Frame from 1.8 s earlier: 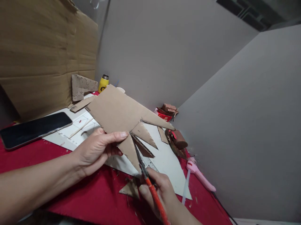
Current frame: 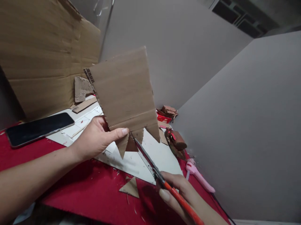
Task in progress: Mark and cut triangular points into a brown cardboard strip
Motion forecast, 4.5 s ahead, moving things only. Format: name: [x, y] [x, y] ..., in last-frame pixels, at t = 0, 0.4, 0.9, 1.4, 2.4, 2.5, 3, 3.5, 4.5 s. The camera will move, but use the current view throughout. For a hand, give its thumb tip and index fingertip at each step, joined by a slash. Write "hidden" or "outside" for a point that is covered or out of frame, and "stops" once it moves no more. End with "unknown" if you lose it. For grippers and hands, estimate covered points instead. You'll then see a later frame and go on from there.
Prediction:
brown cardboard strip with pointed teeth: [126, 97] [124, 105] [123, 105] [126, 109] [122, 114] [121, 113] [118, 112] [119, 112] [125, 112]
scissors with orange and green handles: [159, 176] [157, 175] [158, 176] [155, 177] [153, 180] [152, 179] [151, 179] [152, 181] [155, 184]
left hand: [138, 133]/[134, 123] [136, 135]/[131, 126] [136, 136]/[131, 128] [139, 133]/[135, 132] [133, 137]/[130, 133] [133, 137]/[130, 132] [136, 136]/[131, 133] [137, 138]/[131, 134] [140, 140]/[137, 137]
right hand: [157, 190]/[161, 197] [153, 188]/[162, 196] [156, 186]/[161, 198] [156, 191]/[161, 200] [155, 191]/[158, 204] [151, 189]/[159, 203] [148, 186]/[157, 201] [148, 187]/[160, 200] [153, 192]/[159, 208]

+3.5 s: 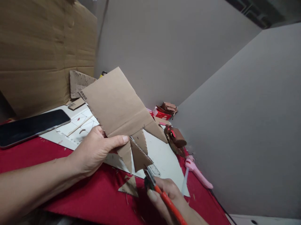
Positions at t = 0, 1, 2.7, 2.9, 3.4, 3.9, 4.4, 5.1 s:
brown cardboard strip with pointed teeth: [116, 109] [123, 109] [119, 102] [117, 100] [115, 109] [116, 112] [121, 118] [122, 119]
scissors with orange and green handles: [151, 181] [155, 185] [150, 180] [148, 177] [145, 175] [146, 177] [144, 176] [145, 174]
left hand: [137, 137]/[130, 133] [140, 140]/[136, 136] [136, 131]/[133, 125] [134, 132]/[132, 122] [133, 132]/[130, 128] [130, 132]/[131, 127] [127, 134]/[128, 132] [127, 135]/[128, 129]
right hand: [147, 189]/[160, 201] [152, 195]/[158, 210] [154, 196]/[144, 208] [152, 194]/[145, 207] [146, 186]/[146, 202] [141, 185]/[146, 203] [137, 187]/[142, 194] [138, 185]/[147, 193]

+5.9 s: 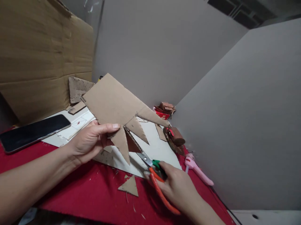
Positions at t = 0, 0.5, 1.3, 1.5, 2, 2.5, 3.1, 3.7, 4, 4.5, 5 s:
brown cardboard strip with pointed teeth: [114, 108] [118, 114] [108, 100] [112, 105] [117, 109] [116, 111] [114, 111] [111, 106] [114, 108] [115, 111] [114, 111]
scissors with orange and green handles: [150, 164] [141, 161] [139, 157] [139, 157] [139, 157] [137, 157] [138, 157] [158, 172] [155, 170] [151, 167] [150, 168]
narrow triangular cardboard scrap: hidden [132, 150] [138, 167] [131, 170] [123, 178] stops
wide triangular cardboard scrap: [129, 186] [129, 186] [129, 186] [129, 186] [121, 198] stops
left hand: [123, 126]/[119, 125] [125, 130]/[126, 125] [111, 112]/[110, 108] [120, 123]/[120, 118] [128, 129]/[126, 126] [125, 128]/[121, 129] [125, 126]/[122, 125] [124, 123]/[121, 120] [125, 125]/[123, 125] [127, 128]/[125, 126] [126, 128]/[125, 122]
right hand: [148, 172]/[157, 176] [133, 161]/[132, 152] [137, 173]/[140, 187] [134, 174]/[138, 185] [132, 191]/[127, 188] [144, 168]/[141, 165] [153, 171]/[149, 166] [160, 186]/[166, 185] [153, 181]/[159, 184] [148, 178]/[155, 183] [147, 178]/[154, 185]

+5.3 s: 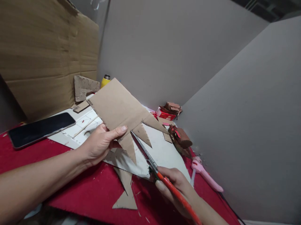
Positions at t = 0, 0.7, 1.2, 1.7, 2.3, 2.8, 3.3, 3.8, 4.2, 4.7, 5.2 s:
brown cardboard strip with pointed teeth: [120, 111] [122, 110] [122, 108] [123, 112] [128, 118] [126, 115] [124, 111] [124, 112] [123, 112] [128, 119] [131, 125]
scissors with orange and green handles: [155, 171] [158, 174] [155, 175] [152, 175] [154, 174] [156, 177] [156, 176] [156, 178] [156, 178] [157, 179] [161, 169]
left hand: [132, 128]/[131, 124] [135, 130]/[129, 132] [133, 130]/[132, 125] [132, 129]/[131, 128] [129, 132]/[129, 128] [129, 131]/[131, 127] [129, 129]/[129, 124] [136, 132]/[134, 127] [135, 133]/[134, 127] [131, 134]/[134, 129] [130, 137]/[132, 132]
right hand: [153, 181]/[163, 190] [156, 185]/[167, 195] [153, 188]/[154, 190] [148, 185]/[160, 193] [147, 181]/[160, 189] [152, 191]/[155, 190] [153, 190]/[156, 192] [154, 192]/[160, 197] [153, 193]/[163, 200] [152, 191]/[164, 198] [161, 179]/[166, 176]

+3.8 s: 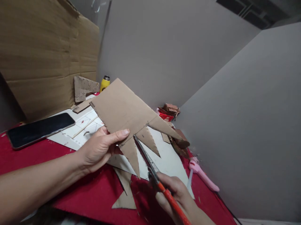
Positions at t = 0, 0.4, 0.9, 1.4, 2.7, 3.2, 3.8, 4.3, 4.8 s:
brown cardboard strip with pointed teeth: [125, 112] [124, 113] [128, 119] [130, 126] [130, 119] [132, 125] [121, 114] [123, 116] [127, 127]
scissors with orange and green handles: [155, 178] [155, 178] [156, 179] [160, 169] [172, 151] [165, 142] [154, 142] [156, 137] [157, 138]
left hand: [136, 132]/[134, 127] [135, 133]/[134, 128] [130, 134]/[133, 129] [130, 137]/[131, 132] [137, 140]/[136, 133] [139, 145]/[135, 142] [129, 130]/[125, 126] [129, 130]/[125, 129] [131, 141]/[131, 136]
right hand: [153, 192]/[159, 197] [152, 192]/[161, 200] [151, 190]/[163, 197] [160, 178]/[165, 175] [150, 162]/[150, 159] [136, 154]/[134, 136] [138, 146]/[138, 146] [156, 140]/[156, 136] [155, 138]/[154, 135]

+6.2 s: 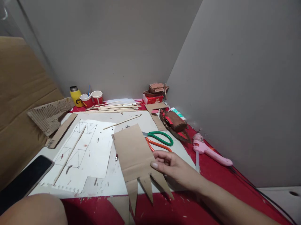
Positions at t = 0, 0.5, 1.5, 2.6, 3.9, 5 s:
brown cardboard strip with pointed teeth: [135, 157] [140, 149] [130, 179] stops
metal ruler: [150, 176] [150, 176] [150, 176] [150, 176] [157, 155] [142, 143]
red pencil: [116, 157] [116, 157] [116, 157] [131, 146] [172, 131] [178, 129]
right hand: [150, 167]/[149, 165] [156, 158]/[152, 148] [153, 170]/[145, 160] [153, 152]/[152, 144] [169, 137]/[171, 138] [174, 137]/[170, 139]

